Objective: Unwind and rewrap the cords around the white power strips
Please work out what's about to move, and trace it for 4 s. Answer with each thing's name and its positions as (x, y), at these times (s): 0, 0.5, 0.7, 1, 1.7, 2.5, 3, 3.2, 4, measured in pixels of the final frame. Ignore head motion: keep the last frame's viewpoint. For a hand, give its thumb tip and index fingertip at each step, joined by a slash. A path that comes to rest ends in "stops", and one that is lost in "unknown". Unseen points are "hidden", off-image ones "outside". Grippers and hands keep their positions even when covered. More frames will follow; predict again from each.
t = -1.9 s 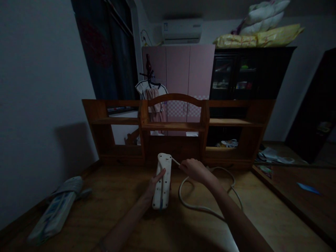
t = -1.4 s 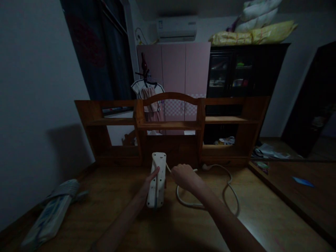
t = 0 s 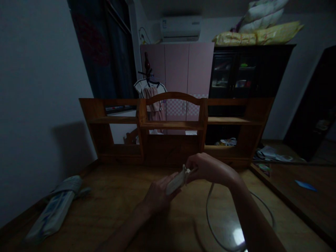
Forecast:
white power strip with cord: (174, 185) (174, 183) (172, 183) (176, 189) (179, 198) (175, 196) (174, 195) (175, 195) (175, 198)
right hand: (187, 182)/(188, 173) (187, 177)/(183, 177) (186, 173)/(185, 173) (190, 173)/(191, 174) (185, 186)/(184, 180) (176, 179)/(179, 177) (173, 171)/(181, 172) (173, 171)/(181, 172) (174, 174)/(180, 172)

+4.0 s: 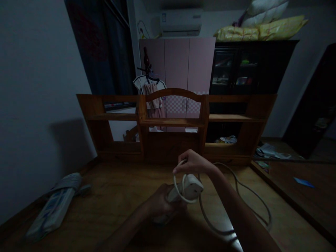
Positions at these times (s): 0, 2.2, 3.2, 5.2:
white power strip with cord: (177, 195) (166, 174) (174, 186) (173, 188)
right hand: (175, 171)/(181, 169) (175, 169)/(173, 172) (180, 165)/(175, 166) (174, 180)/(172, 183)

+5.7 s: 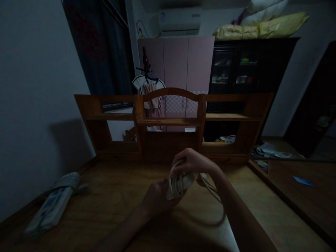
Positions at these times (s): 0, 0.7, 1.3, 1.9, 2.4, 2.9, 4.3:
white power strip with cord: (174, 189) (167, 182) (154, 172) (147, 171) (153, 174) (165, 185) (158, 177)
left hand: (179, 195)/(177, 185) (172, 182)/(163, 163) (163, 169)/(158, 163) (155, 165)/(149, 163) unknown
right hand: (173, 174)/(174, 171) (173, 166)/(169, 166) (171, 161)/(172, 168) (170, 169)/(174, 173) (161, 190)/(158, 196) (170, 181)/(171, 180) (173, 166)/(175, 171)

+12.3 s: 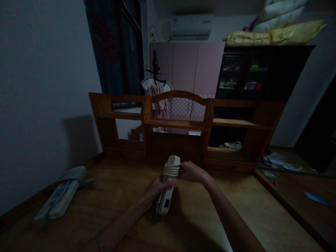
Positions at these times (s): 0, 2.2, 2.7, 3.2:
left hand: (174, 181)/(173, 177) (167, 169)/(164, 160) (168, 174)/(170, 171) (170, 176)/(172, 172)
right hand: (180, 175)/(178, 174) (175, 178)/(177, 182) (180, 175)/(179, 177) (182, 178)/(178, 175)

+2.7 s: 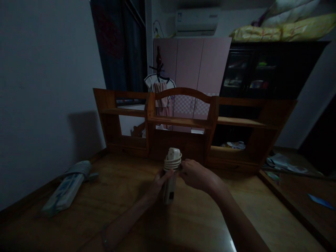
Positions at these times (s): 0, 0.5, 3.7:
white power strip with cord: (171, 176) (171, 180) (163, 174)
left hand: (171, 171)/(173, 168) (172, 173)/(175, 169) (163, 165)/(166, 168)
right hand: (183, 172)/(182, 174) (185, 176)/(181, 173) (168, 166)/(173, 152)

